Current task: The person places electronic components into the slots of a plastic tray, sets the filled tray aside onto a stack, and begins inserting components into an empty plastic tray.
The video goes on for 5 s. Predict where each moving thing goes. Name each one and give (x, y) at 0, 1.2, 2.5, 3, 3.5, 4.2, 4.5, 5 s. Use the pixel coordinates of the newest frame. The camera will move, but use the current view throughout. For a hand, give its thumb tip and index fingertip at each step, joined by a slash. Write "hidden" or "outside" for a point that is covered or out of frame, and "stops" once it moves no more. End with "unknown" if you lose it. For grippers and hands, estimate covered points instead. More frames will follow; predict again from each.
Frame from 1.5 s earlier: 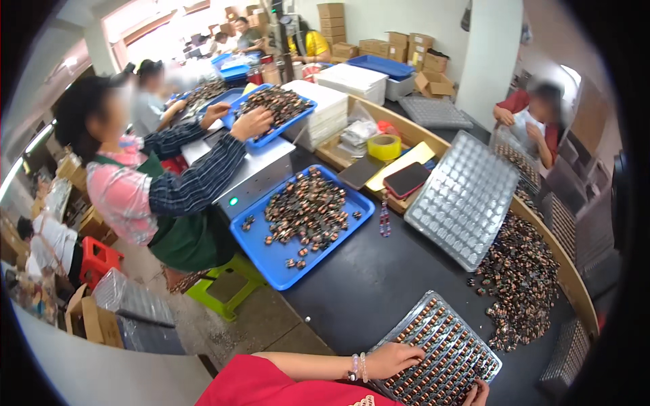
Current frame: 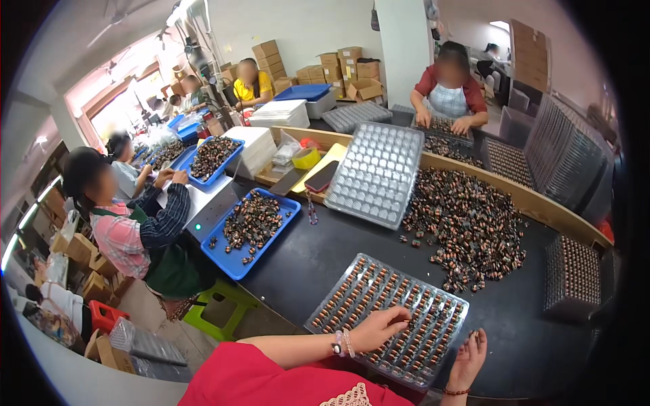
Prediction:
small copper coil component: (474, 334) (462, 358) (425, 367) hidden hidden hidden hidden hidden
left hand: (406, 325)/(409, 318) (429, 358)/(430, 350) (380, 357)/(383, 353) (382, 354)/(383, 352) (427, 314)/(427, 304) (428, 322)/(432, 315) (424, 342)/(434, 333) (417, 328)/(420, 326)
right hand: (477, 337)/(481, 329) (469, 359)/(469, 354) (426, 373)/(429, 368) (436, 347)/(439, 341) (437, 319)/(438, 305) (430, 353)/(437, 347) (429, 360)/(434, 356) (418, 385)/(423, 380)

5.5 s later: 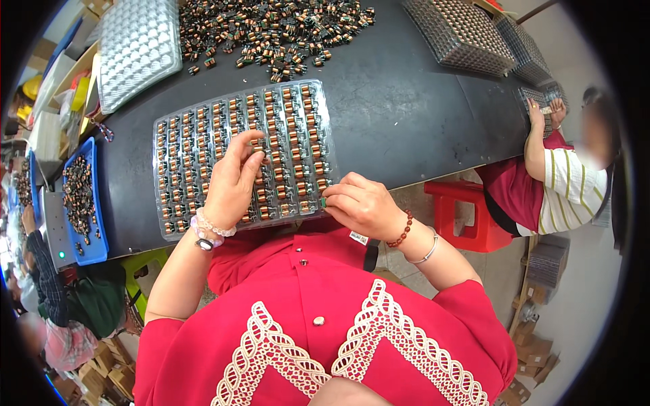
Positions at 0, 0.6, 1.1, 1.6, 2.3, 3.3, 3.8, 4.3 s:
handful of copper coil components: hidden hidden hidden (338, 60) (377, 100) (371, 151) (369, 142) (369, 133)
left hand: (259, 155)/(261, 140) (258, 160)/(254, 149) (262, 157)/(263, 152) (246, 158)/(243, 153) (270, 168)/(266, 162) (266, 187)/(262, 180) (274, 187)/(270, 179) (276, 184)/(271, 177)
right hand: (332, 207)/(333, 202) (333, 211)/(329, 203) (362, 137)/(355, 124) (337, 70)/(337, 60) (395, 88)/(380, 87) (384, 135)/(365, 142) (378, 131)/(359, 124) (382, 127)/(368, 119)

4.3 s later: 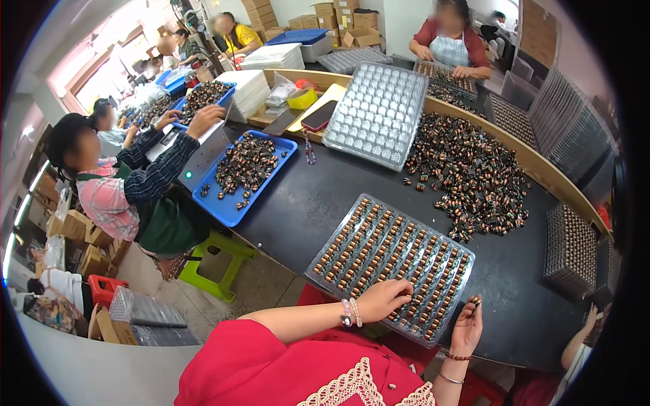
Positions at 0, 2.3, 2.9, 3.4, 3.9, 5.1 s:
handful of copper coil components: (474, 303) hidden (466, 302) (464, 290) (463, 279) (413, 325)
left hand: (409, 299)/(407, 292) (391, 285)/(392, 281) (395, 305)/(398, 301) (401, 308)/(399, 306) (405, 317)/(408, 313) (392, 317)/(401, 313)
right hand: (484, 304)/(480, 294) (477, 297)/(479, 283) (475, 298)/(470, 290) (466, 294)/(466, 282) (465, 282)/(467, 272) (410, 330)/(420, 320)

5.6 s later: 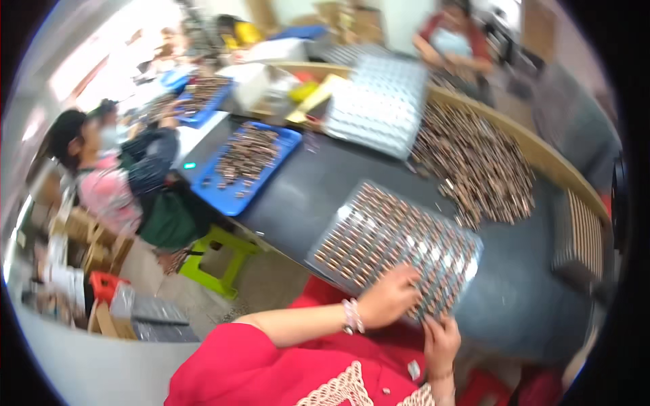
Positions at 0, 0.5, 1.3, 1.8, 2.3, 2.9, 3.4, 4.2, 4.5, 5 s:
empty clear plastic tray: (378, 105) (378, 105) (378, 105) (378, 105) (378, 105) (378, 105) (371, 106) (357, 81) (359, 24) (402, 240)
handful of copper coil components: (460, 299) (492, 282) hidden hidden hidden hidden hidden hidden hidden hidden
left hand: (409, 301)/(413, 296) (430, 316)/(451, 285) (428, 331)/(449, 304) (432, 311)/(447, 282) (406, 269)/(428, 260) (403, 146)/(413, 131) (387, 158)/(387, 156) (356, 67)/(357, 60) (237, 35)/(251, 30) (313, 173)/(321, 178)
right hand: (424, 325)/(426, 317) (496, 272)/(499, 261) (505, 230)/(509, 219) (450, 256)/(451, 237) (452, 274)/(447, 263) (447, 294)/(445, 297) (430, 173)/(420, 157) (408, 170)/(397, 149) (464, 149)/(462, 134) (463, 297)/(485, 270)

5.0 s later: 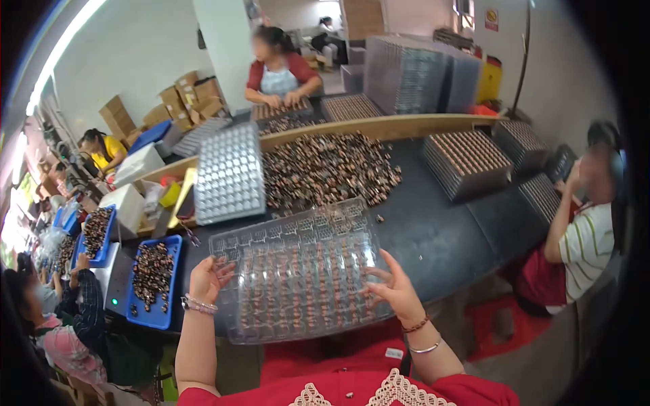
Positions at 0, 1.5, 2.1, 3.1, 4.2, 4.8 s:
clear plastic tray filled with copper coils: (307, 288) (303, 284) (314, 283) (453, 242) (456, 224) (456, 224)
empty clear plastic tray: (300, 270) (297, 273) (308, 279) (453, 241) (329, 269) (340, 288)
left hand: (208, 256)/(216, 257) (247, 281)/(236, 259) (257, 289)/(249, 277) (407, 254)/(405, 251) (255, 295)/(246, 276) (304, 258)/(300, 238)
right hand: (374, 281)/(384, 249) (395, 294)/(406, 271) (395, 291)/(397, 277) (502, 243)/(500, 240) (415, 284)/(420, 256) (375, 254)/(372, 236)

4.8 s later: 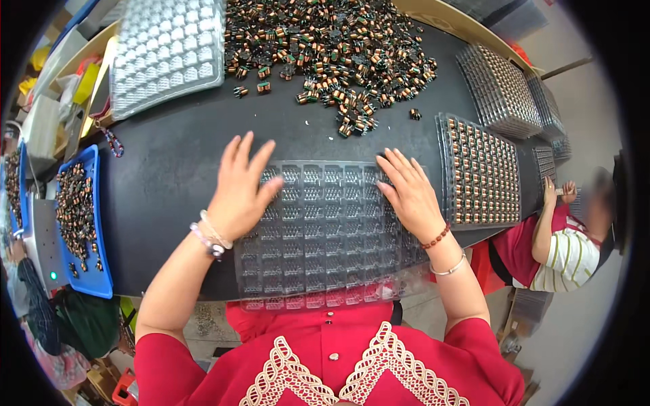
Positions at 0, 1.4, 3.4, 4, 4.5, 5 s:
small copper coil component: hidden (236, 174) (252, 169) (247, 177) hidden hidden
small copper coil component: hidden (330, 159) (324, 156) (329, 164) (324, 160) (346, 144)
left hand: (275, 181)/(269, 145) (242, 175)/(240, 161) (257, 173)/(257, 162) (292, 108)/(294, 88) (275, 140)/(269, 131) (291, 102)/(292, 89)
right hand: (383, 186)/(384, 159) (330, 167)/(332, 143) (329, 160)/(319, 148) (323, 168)/(321, 152) (321, 170)/(319, 149) (356, 152)/(351, 138)

